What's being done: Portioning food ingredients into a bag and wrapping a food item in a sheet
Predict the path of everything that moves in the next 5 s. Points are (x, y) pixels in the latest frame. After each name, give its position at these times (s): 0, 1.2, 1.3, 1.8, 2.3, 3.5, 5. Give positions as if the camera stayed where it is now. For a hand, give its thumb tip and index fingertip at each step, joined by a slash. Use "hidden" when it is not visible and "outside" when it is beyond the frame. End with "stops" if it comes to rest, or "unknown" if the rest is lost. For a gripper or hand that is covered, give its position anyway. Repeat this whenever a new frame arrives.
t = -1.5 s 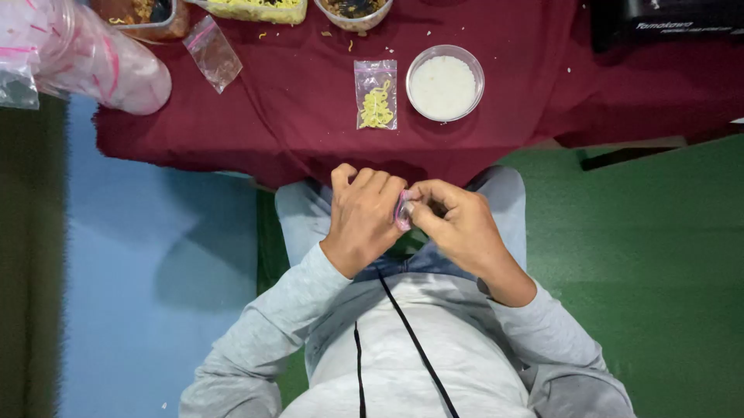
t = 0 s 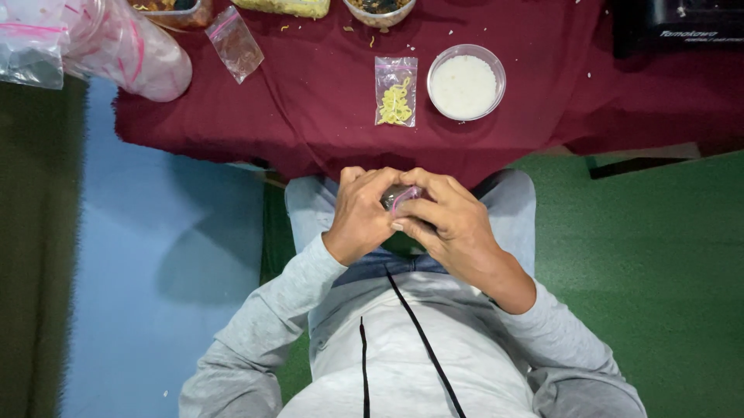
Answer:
small clear zip bag with pink seal: (402, 200) (362, 78) (353, 62) (341, 39) (343, 54) (343, 55) (348, 60)
left hand: (420, 213)/(409, 188) (385, 85)/(367, 96) (377, 60)/(360, 76) (375, 61)/(359, 47) (371, 68)/(352, 59) (378, 50)/(355, 57) (380, 59)/(358, 63)
right hand: (394, 217)/(395, 210) (352, 100)/(361, 98) (351, 77)/(352, 76) (342, 49)/(338, 42) (348, 61)/(342, 57) outside outside

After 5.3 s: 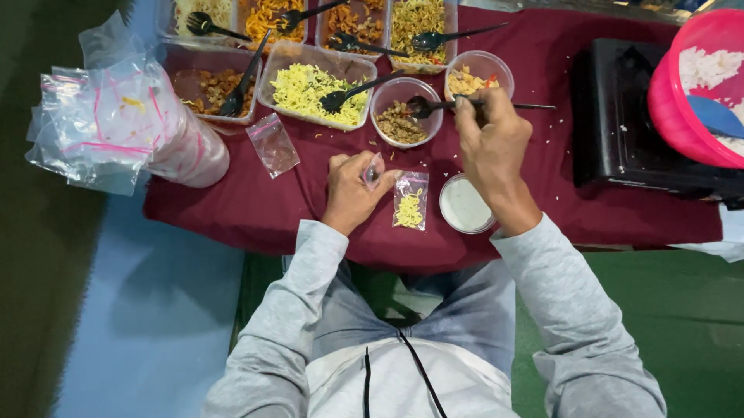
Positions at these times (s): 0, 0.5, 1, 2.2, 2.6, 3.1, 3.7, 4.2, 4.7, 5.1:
black plastic spork: (449, 104) (449, 108) (442, 111) (437, 113) (436, 111) (438, 112) (464, 122) (466, 125) (465, 131) (444, 151)
right hand: (467, 101)/(471, 101) (467, 99)/(465, 100) (456, 104)/(453, 104) (453, 106)/(451, 104) (449, 104)/(448, 104) (452, 102)/(450, 102) (491, 112)/(486, 111) (492, 116)/(487, 115) (495, 121)/(489, 120) (475, 142)/(469, 141)

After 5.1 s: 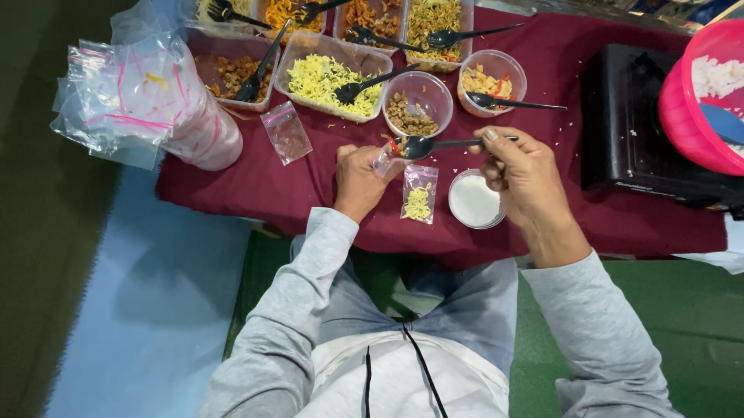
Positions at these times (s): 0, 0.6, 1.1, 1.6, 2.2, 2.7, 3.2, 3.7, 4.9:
black plastic spork: (453, 143) (437, 150) (438, 151) (419, 154) (418, 158) (407, 169) (403, 173) (405, 171) (438, 158)
left hand: (408, 162)/(382, 176) (406, 168)/(384, 167) (407, 167)/(386, 167) (410, 169)/(390, 153) (404, 169)/(388, 163) (401, 171)/(390, 164) (399, 167)/(393, 156) (401, 164)/(390, 158) (418, 174)/(394, 152)
right hand: (484, 134)/(478, 134) (459, 143)/(455, 140) (462, 146)/(456, 142) (429, 153)/(425, 145) (427, 158)/(422, 155) (416, 180)/(409, 172) (411, 185)/(408, 179) (416, 185)/(413, 178) (456, 158)/(453, 153)

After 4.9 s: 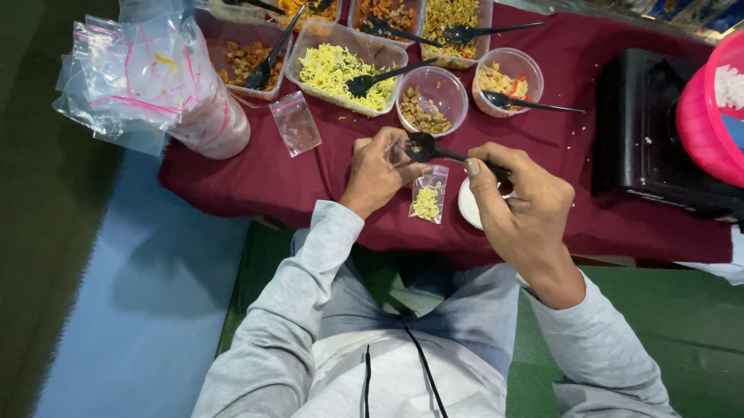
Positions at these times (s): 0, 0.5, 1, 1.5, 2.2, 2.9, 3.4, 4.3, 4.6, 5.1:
black plastic spork: (457, 157) (485, 114) (471, 114) (465, 110) (466, 111) (490, 136) (452, 157) (442, 180) (466, 154) (470, 108)
left hand: (429, 171)/(406, 147) (427, 166)/(407, 152) (424, 168)/(405, 157) (425, 169)/(406, 158) (426, 170)/(406, 159) (425, 170)/(405, 160) (420, 176)/(406, 158) (415, 180)/(409, 160) (421, 172)/(408, 161) (421, 171)/(405, 160)
right hand: (475, 158)/(473, 152) (510, 117)/(505, 112) (488, 109)/(484, 108) (489, 105)/(486, 102) (491, 103)/(487, 106) (523, 127)/(518, 128) (477, 156)/(473, 149) (446, 186)/(445, 182) (486, 164)/(482, 156) (491, 108)/(487, 104)

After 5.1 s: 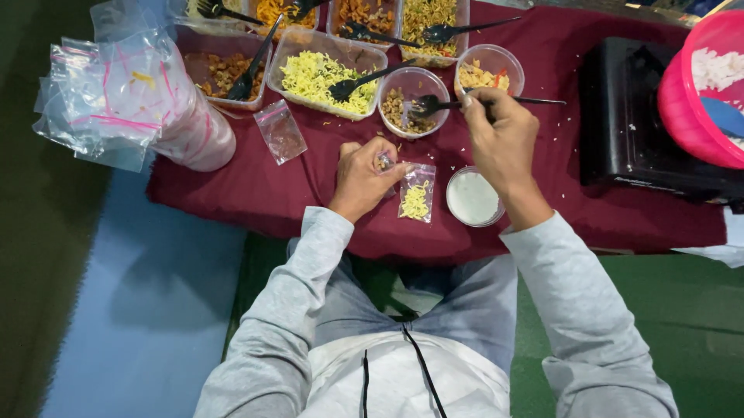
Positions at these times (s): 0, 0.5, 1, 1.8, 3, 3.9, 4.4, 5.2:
black plastic spork: (451, 104) (443, 104) (442, 108) (441, 109) (467, 125) (434, 170) (419, 180) (446, 113)
right hand: (471, 104)/(467, 100) (460, 97)/(459, 96) (460, 100)/(459, 99) (462, 100)/(461, 100) (498, 118)/(494, 118) (447, 178)/(442, 168) (434, 196)/(431, 192) (465, 115)/(463, 106)

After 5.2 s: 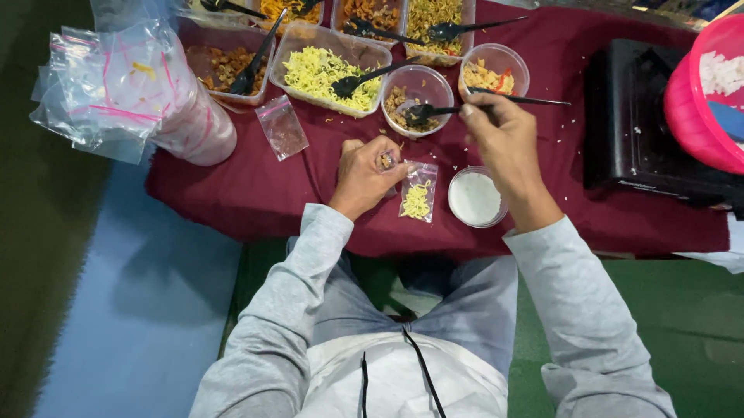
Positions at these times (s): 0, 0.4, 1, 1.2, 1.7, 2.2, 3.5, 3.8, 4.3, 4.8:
small clear zip bag with pink seal: (386, 160) (384, 163) (369, 184) (382, 227) (418, 266) (411, 270) (416, 278) (413, 289) stops
left hand: (409, 171)/(395, 160) (411, 171)/(393, 163) (401, 176)/(379, 181) (411, 211)/(392, 219) (440, 242)/(423, 253) (434, 249)/(417, 259) (394, 272)/(413, 270) (391, 276)/(402, 259) (424, 315)/(421, 290) (429, 303)/(426, 290)
right hand: (468, 113)/(466, 104) (495, 149)/(525, 115) (434, 282)/(429, 272) (422, 275)/(423, 266) (421, 289)/(426, 282) (414, 294)/(417, 286) (442, 295)/(438, 300) (446, 304)/(443, 309) (444, 295)/(440, 298) (439, 293)/(437, 295)

